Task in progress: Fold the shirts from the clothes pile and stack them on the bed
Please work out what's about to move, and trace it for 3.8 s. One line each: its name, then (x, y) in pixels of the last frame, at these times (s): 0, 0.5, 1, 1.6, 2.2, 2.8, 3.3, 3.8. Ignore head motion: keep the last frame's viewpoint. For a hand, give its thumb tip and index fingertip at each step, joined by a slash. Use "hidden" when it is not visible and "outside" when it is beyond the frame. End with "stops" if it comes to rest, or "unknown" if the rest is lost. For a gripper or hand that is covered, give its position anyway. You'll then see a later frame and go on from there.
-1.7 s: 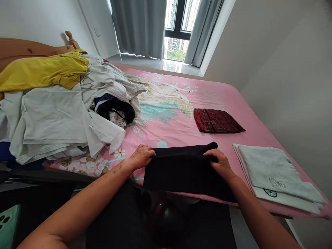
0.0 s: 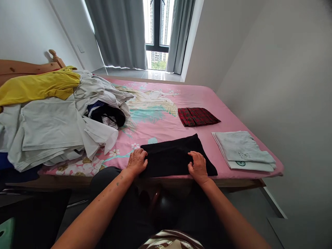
left hand: (146, 159)/(148, 155) (181, 160)/(184, 149) (185, 142)/(188, 139) (189, 152)/(192, 148) (183, 149)/(184, 142) (141, 154)/(137, 149) (144, 164)/(140, 169) (140, 169)/(145, 167)
right hand: (193, 163)/(189, 154) (197, 153)/(195, 151) (191, 153)/(187, 150) (202, 144)/(200, 138) (188, 141)/(187, 136) (185, 145)/(186, 139) (151, 157)/(149, 150) (148, 160)/(145, 153)

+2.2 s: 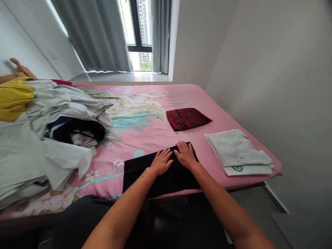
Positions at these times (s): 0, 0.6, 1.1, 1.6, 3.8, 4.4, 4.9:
black shirt: (160, 172) (165, 175) (167, 178) (165, 177) (188, 164) (183, 165) (182, 166)
left hand: (173, 161)/(174, 153) (124, 175)/(120, 168) (128, 188)/(124, 194) (123, 195)/(130, 191) (187, 165)/(182, 153) (189, 172)/(183, 155) unknown
right hand: (178, 151)/(177, 145) (175, 155)/(176, 148) (134, 179)/(132, 170) (133, 182)/(129, 172) (200, 159)/(192, 149) (199, 149)/(194, 145) (187, 142)/(187, 146)

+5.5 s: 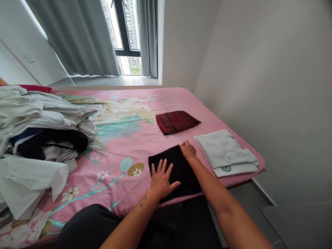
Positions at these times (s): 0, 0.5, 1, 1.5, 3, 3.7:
black shirt: (175, 173) (173, 175) (172, 173) (171, 174) (152, 179) (152, 176)
left hand: (179, 182)/(173, 164) (172, 170)/(167, 157) (157, 177)/(149, 168) (165, 189)/(161, 189) (134, 213)/(141, 199) (153, 193)/(149, 178)
right hand: (181, 144)/(182, 145) (170, 154)/(173, 146) (171, 160)/(173, 151) (161, 162)/(152, 155) (186, 192)/(177, 190) (168, 158)/(171, 151)

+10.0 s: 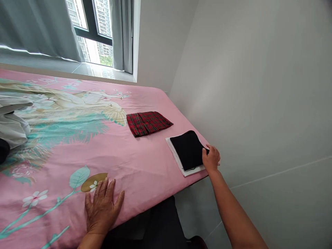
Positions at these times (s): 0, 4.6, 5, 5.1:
black shirt: (189, 150) (202, 177) stops
right hand: (204, 149)/(206, 144) (129, 211)/(130, 200) unknown

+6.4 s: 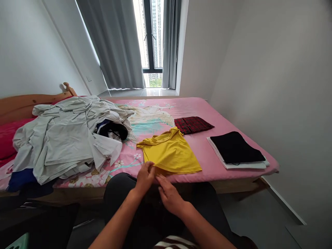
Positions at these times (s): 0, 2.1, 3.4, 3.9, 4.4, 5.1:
yellow shirt: (170, 153) hidden (204, 194) (206, 194) (176, 175) (170, 163)

